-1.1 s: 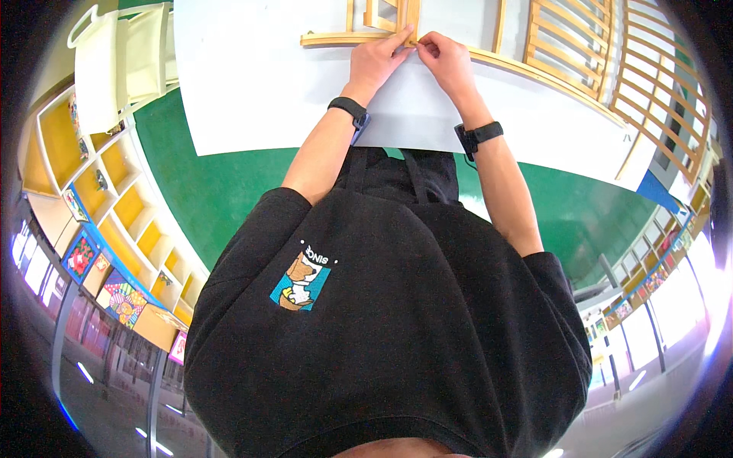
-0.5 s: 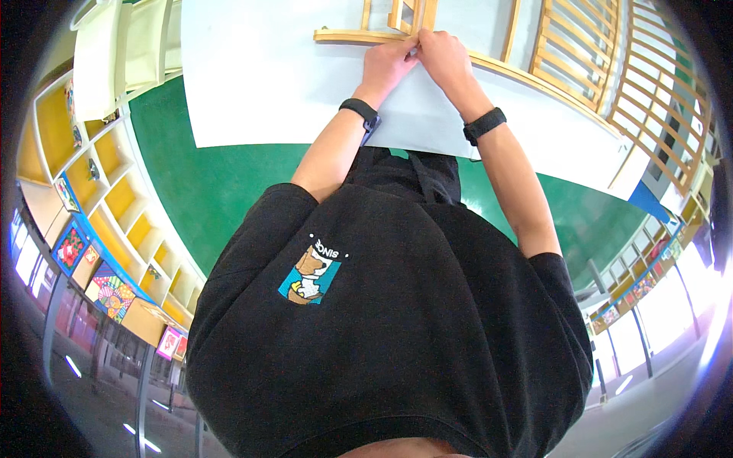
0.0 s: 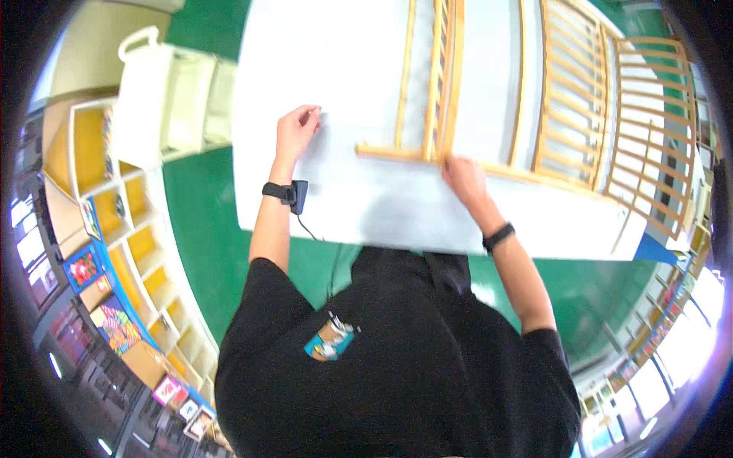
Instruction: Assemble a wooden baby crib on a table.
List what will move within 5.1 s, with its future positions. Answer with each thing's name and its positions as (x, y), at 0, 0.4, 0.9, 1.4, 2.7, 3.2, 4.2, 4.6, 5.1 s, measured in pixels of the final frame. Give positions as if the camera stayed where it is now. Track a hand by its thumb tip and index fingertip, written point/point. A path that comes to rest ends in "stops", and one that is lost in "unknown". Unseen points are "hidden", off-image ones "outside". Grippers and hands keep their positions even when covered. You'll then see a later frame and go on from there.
dark green folding hex key set: hidden outside outside (257, 101) (486, 184) (484, 181) (466, 181) (471, 160) (473, 153)
left hand: (319, 107)/(319, 107) outside outside (217, 100)/(204, 121) (447, 157)/(444, 148) (443, 156)/(440, 146) (445, 153)/(442, 142) (446, 154)/(443, 138) (445, 152)/(442, 136)
right hand: (444, 162)/(449, 161) (446, 172)/(453, 173) (515, 201)/(509, 211) (510, 223)/(502, 220) (494, 176)/(491, 175) (490, 172)/(492, 164) (456, 181)/(462, 160) (459, 143)/(475, 128) (467, 147)/(477, 124)

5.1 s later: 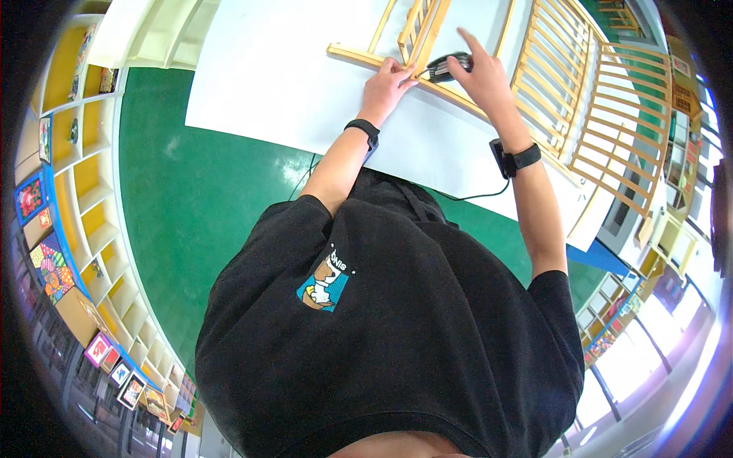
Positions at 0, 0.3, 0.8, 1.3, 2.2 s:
right hand: (444, 59)/(456, 46) (443, 74)/(447, 58) (435, 69)/(439, 43) (440, 83)/(442, 55) (430, 71)/(442, 55)

